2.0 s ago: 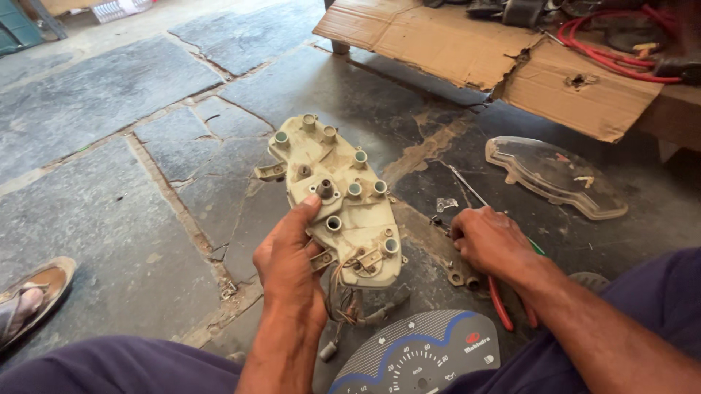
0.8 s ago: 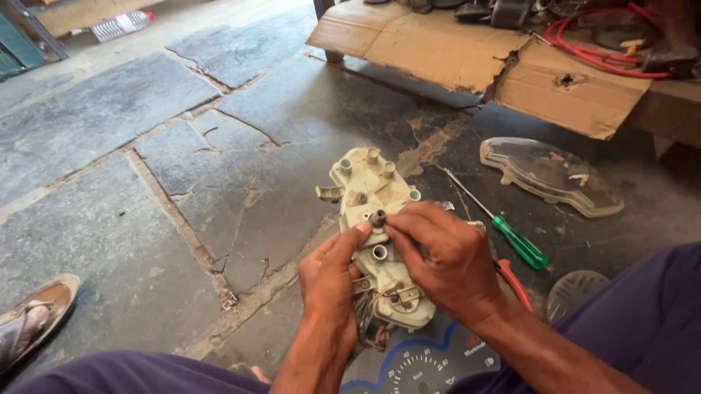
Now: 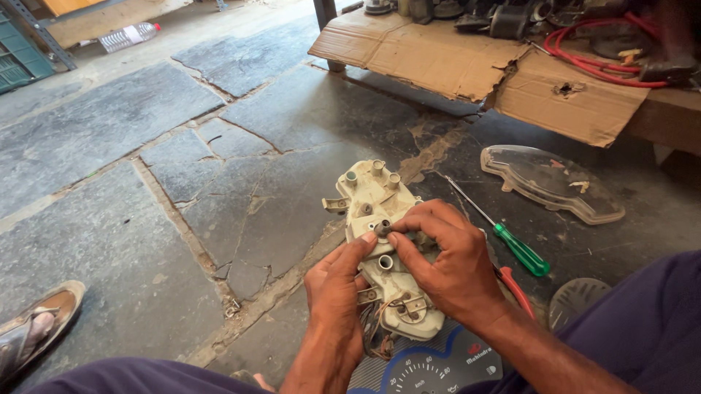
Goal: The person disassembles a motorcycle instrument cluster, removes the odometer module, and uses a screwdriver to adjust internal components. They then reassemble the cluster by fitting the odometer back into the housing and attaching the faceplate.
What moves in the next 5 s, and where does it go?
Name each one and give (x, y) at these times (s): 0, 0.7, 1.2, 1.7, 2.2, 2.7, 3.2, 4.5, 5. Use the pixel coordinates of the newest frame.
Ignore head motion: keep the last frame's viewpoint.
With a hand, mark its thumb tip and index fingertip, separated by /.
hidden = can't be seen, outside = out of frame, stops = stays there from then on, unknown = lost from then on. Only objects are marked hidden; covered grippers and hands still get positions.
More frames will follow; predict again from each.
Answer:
cream plastic instrument cluster housing: (386, 246) (386, 247) (388, 250) (391, 253) (361, 236) (369, 227) (387, 235) stops
left hand: (367, 237)/(379, 235) (366, 239)/(379, 239) (369, 239)/(381, 241) (373, 241)/(383, 243) (339, 234)/(346, 234) (354, 234)/(353, 222) (382, 240)/(377, 227) (388, 252)/(382, 236) (389, 247)/(382, 229)
right hand: (395, 239)/(396, 228) (392, 245)/(405, 238) (395, 245)/(406, 239) (394, 245)/(416, 247) (469, 214)/(469, 205) (455, 269)/(449, 265) (415, 227)/(408, 221) (394, 244)/(400, 237) (407, 235)/(404, 228)

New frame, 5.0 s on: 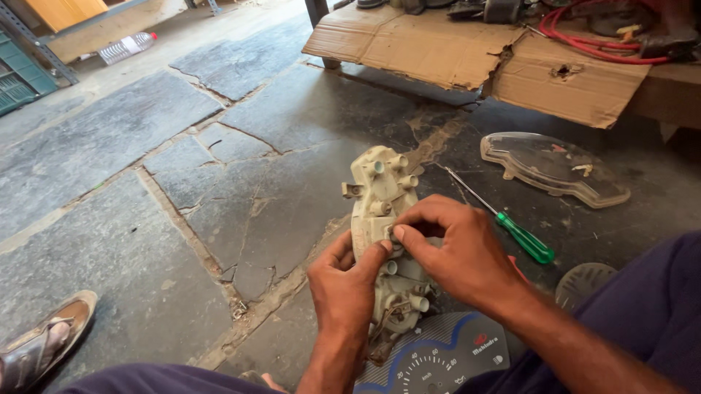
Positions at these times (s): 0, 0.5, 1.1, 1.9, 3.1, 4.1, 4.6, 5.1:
cream plastic instrument cluster housing: (384, 234) (388, 235) (389, 237) (369, 234) (375, 241) (377, 242) stops
green-handled screwdriver: (503, 219) (503, 219) (503, 219) (499, 215) (460, 176) (477, 162) (453, 157) (456, 166)
left hand: (384, 244)/(377, 225) (391, 245)/(382, 225) (392, 246)/(383, 227) (350, 235)/(353, 224) (360, 238)/(361, 230) (364, 238)/(365, 231) stops
right hand: (401, 231)/(398, 224) (396, 232)/(403, 227) (399, 234)/(404, 230) (519, 247)/(532, 226) (532, 140)/(539, 112) (513, 120)/(580, 57) (504, 127)/(536, 47) (499, 113)/(526, 47)

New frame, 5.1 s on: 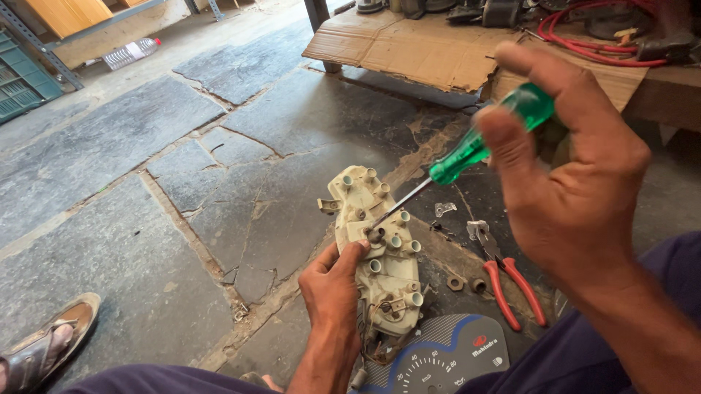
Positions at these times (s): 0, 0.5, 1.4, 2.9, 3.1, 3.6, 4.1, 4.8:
cream plastic instrument cluster housing: (376, 247) (376, 250) (381, 252) (383, 254) (383, 253) (389, 257) (389, 258) (376, 249)
left hand: (361, 244)/(361, 237) (363, 246)/(362, 237) (368, 246)/(370, 241) (368, 249)/(367, 241) (369, 250)/(368, 243) (373, 250)/(377, 244) (373, 252)/(377, 246) (361, 246)/(362, 237)
right hand: (483, 119)/(508, 55) (480, 123)/(503, 47) (461, 123)/(487, 48) (461, 135)/(482, 35) (441, 147)/(476, 70) (441, 155)/(475, 79) (442, 147)/(477, 61) (461, 130)/(502, 86)

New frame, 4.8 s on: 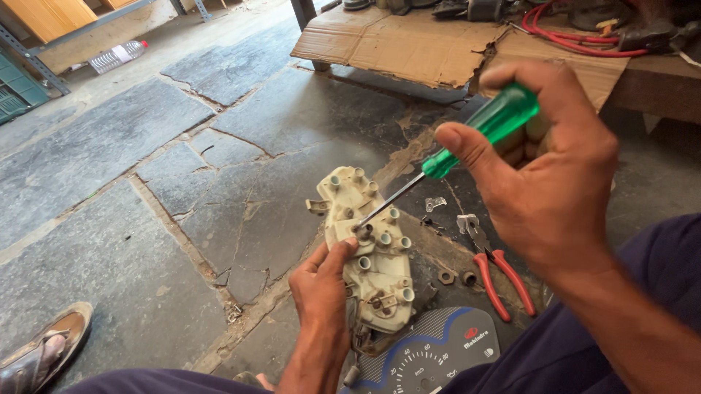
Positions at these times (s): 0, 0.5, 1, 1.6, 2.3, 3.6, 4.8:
cream plastic instrument cluster housing: (367, 246) (372, 251) (374, 254) (371, 256) (370, 257) (378, 259) (384, 260)
green-handled screwdriver: (438, 165) (427, 169) (419, 166) (441, 162) (437, 170) (442, 175) (444, 162)
left hand: (351, 243)/(352, 235) (358, 248)/(357, 239) (358, 246)/(361, 237) (351, 247)/(359, 246) (351, 249)/(358, 248) (359, 251)/(366, 248) (366, 247)/(374, 247)
right hand: (443, 124)/(482, 79) (421, 142)/(451, 70) (421, 144)/(440, 70) (453, 118)/(491, 43) (440, 126)/(465, 56) (444, 147)/(487, 68) (413, 188)/(414, 170)

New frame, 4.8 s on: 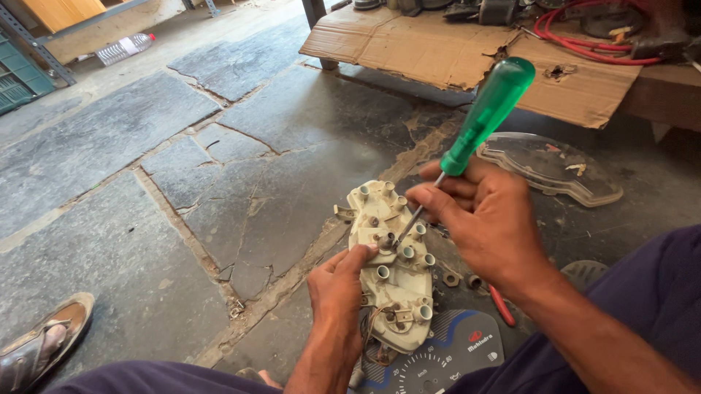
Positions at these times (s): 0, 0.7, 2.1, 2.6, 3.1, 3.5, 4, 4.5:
green-handled screwdriver: (453, 164) (468, 169) (440, 152) (442, 136) hidden hidden hidden (473, 115)
left hand: (371, 248)/(380, 247) (370, 249)/(381, 251) (368, 247)/(379, 248) (367, 246)/(376, 250) (368, 246)/(375, 249) (370, 248)/(373, 248) (371, 251)/(379, 249) (356, 248)/(367, 254)
right hand: (422, 189)/(423, 171) (422, 190)/(411, 185) (431, 177)/(411, 167) (450, 149)/(463, 116) (460, 127)/(494, 30) (456, 127)/(477, 54) (481, 128)/(487, 45) (459, 142)/(486, 89)

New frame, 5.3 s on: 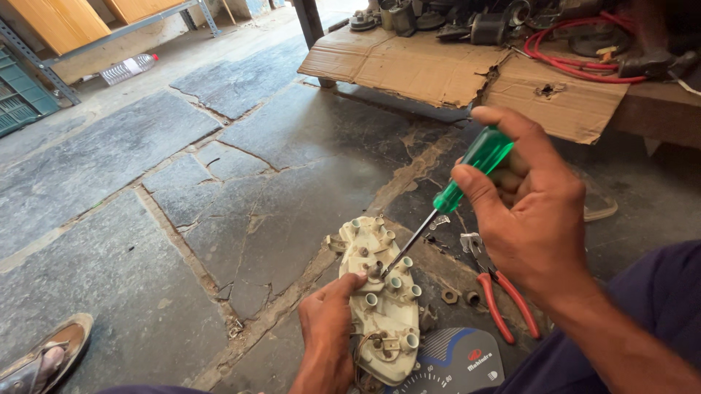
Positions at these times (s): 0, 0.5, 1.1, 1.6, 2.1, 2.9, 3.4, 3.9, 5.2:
cream plastic instrument cluster housing: (378, 293) (370, 281) (324, 188) (369, 241) (380, 218) (370, 224) (375, 220) (371, 219) (240, 313)
green-handled screwdriver: hidden (547, 203) (537, 277) stops
left hand: (359, 273)/(368, 277) (351, 269)/(358, 268) (322, 236)/(296, 193) (378, 300)/(378, 237) (232, 254)/(262, 252) (241, 243)/(280, 218) (232, 247)/(276, 229) (237, 234)/(281, 228) (152, 251)/(211, 232)
right hand: (456, 170)/(476, 114) (592, 202)/(589, 204) (515, 190)/(492, 208) (450, 203)/(419, 206) (476, 203)/(440, 192) (461, 212)/(424, 199) (463, 212)/(429, 198) (477, 183)/(425, 181) outside

